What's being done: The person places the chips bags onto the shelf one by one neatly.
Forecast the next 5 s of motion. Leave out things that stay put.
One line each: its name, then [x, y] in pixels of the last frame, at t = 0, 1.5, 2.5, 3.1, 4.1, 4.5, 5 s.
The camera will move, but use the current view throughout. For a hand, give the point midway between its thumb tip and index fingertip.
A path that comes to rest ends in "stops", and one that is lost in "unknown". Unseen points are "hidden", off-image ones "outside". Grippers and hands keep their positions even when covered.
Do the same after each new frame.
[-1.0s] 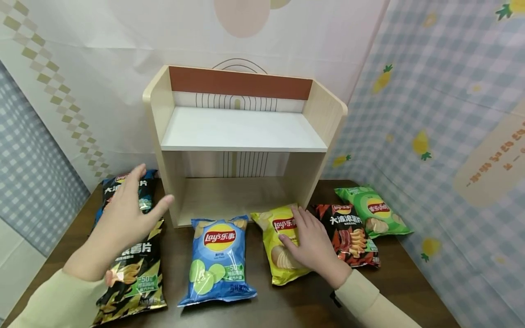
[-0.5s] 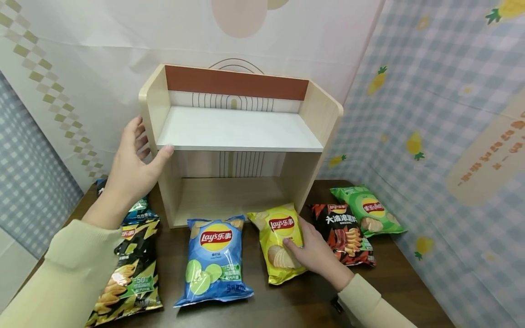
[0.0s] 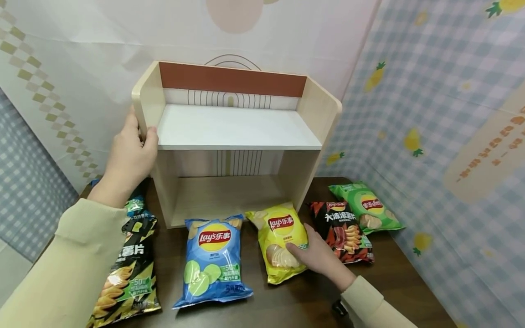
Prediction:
yellow Lay's chips bag: [280, 242] [277, 253] [279, 254] [272, 233] [197, 208] [195, 205] [193, 204]
right hand: [298, 232] [291, 246] [297, 257] [288, 235] [213, 208] [210, 206] [208, 207]

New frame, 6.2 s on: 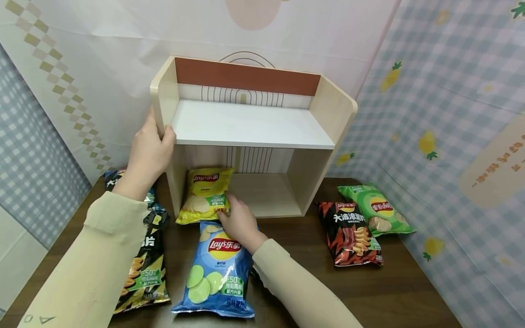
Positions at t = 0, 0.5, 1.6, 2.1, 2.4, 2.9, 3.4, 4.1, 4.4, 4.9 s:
blue lime Lay's chips bag: [218, 270] [218, 270] [223, 270] [229, 273] [250, 269] [273, 261] [271, 262] [272, 260] [273, 260] [277, 252]
right hand: [224, 201] [239, 210] [230, 244] [238, 247] [256, 244] [283, 239] [287, 252] [287, 251] [289, 249] [294, 239]

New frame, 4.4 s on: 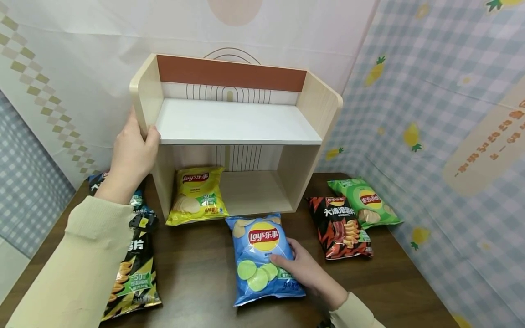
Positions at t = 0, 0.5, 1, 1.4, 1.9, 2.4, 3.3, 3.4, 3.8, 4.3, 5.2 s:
blue lime Lay's chips bag: [263, 258] [267, 250] [257, 221] [245, 191] [239, 195] stops
right hand: [280, 245] [285, 236] [273, 212] [264, 187] [255, 188] [252, 204] [245, 198] [246, 199] [257, 203] [305, 208] [349, 217]

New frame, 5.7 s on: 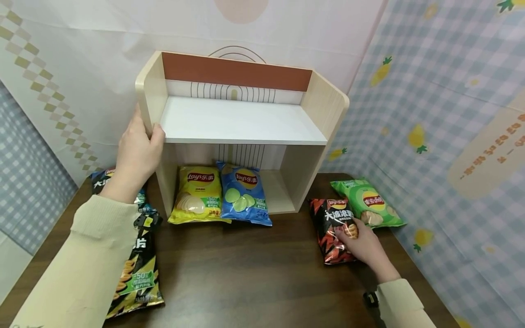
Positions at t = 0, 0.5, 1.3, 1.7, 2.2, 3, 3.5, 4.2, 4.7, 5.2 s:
black and red Lay's wavy chips bag: [338, 231] [334, 234] [335, 234] [335, 235] [337, 237] [320, 254] [289, 217] [283, 204] stops
right hand: [347, 223] [352, 230] [353, 240] [349, 243] [350, 242] [338, 250] [304, 219] [302, 212] [301, 219] [293, 221]

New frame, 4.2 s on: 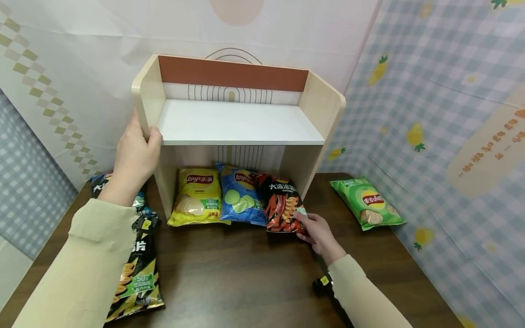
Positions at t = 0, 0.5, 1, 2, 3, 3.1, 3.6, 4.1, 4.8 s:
black and red Lay's wavy chips bag: [282, 204] [280, 204] [280, 204] [276, 190] stops
right hand: [302, 212] [300, 219] [293, 221] [286, 209] [306, 217] [315, 216] [353, 203] [365, 197] [361, 198]

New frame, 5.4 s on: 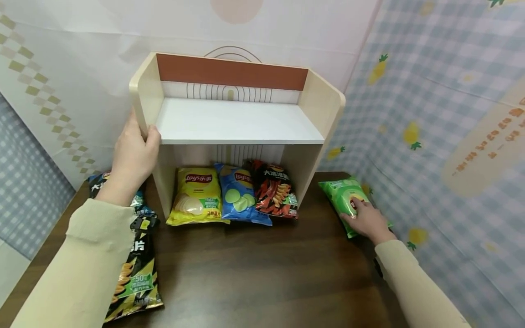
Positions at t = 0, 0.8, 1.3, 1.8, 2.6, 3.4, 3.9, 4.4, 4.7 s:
green Lay's chips bag: [351, 205] [340, 219] [343, 224] [344, 226] [347, 233] stops
right hand: [348, 206] [334, 222] [334, 203] [331, 208] [345, 215] [352, 216] [356, 219] [353, 231] [355, 227]

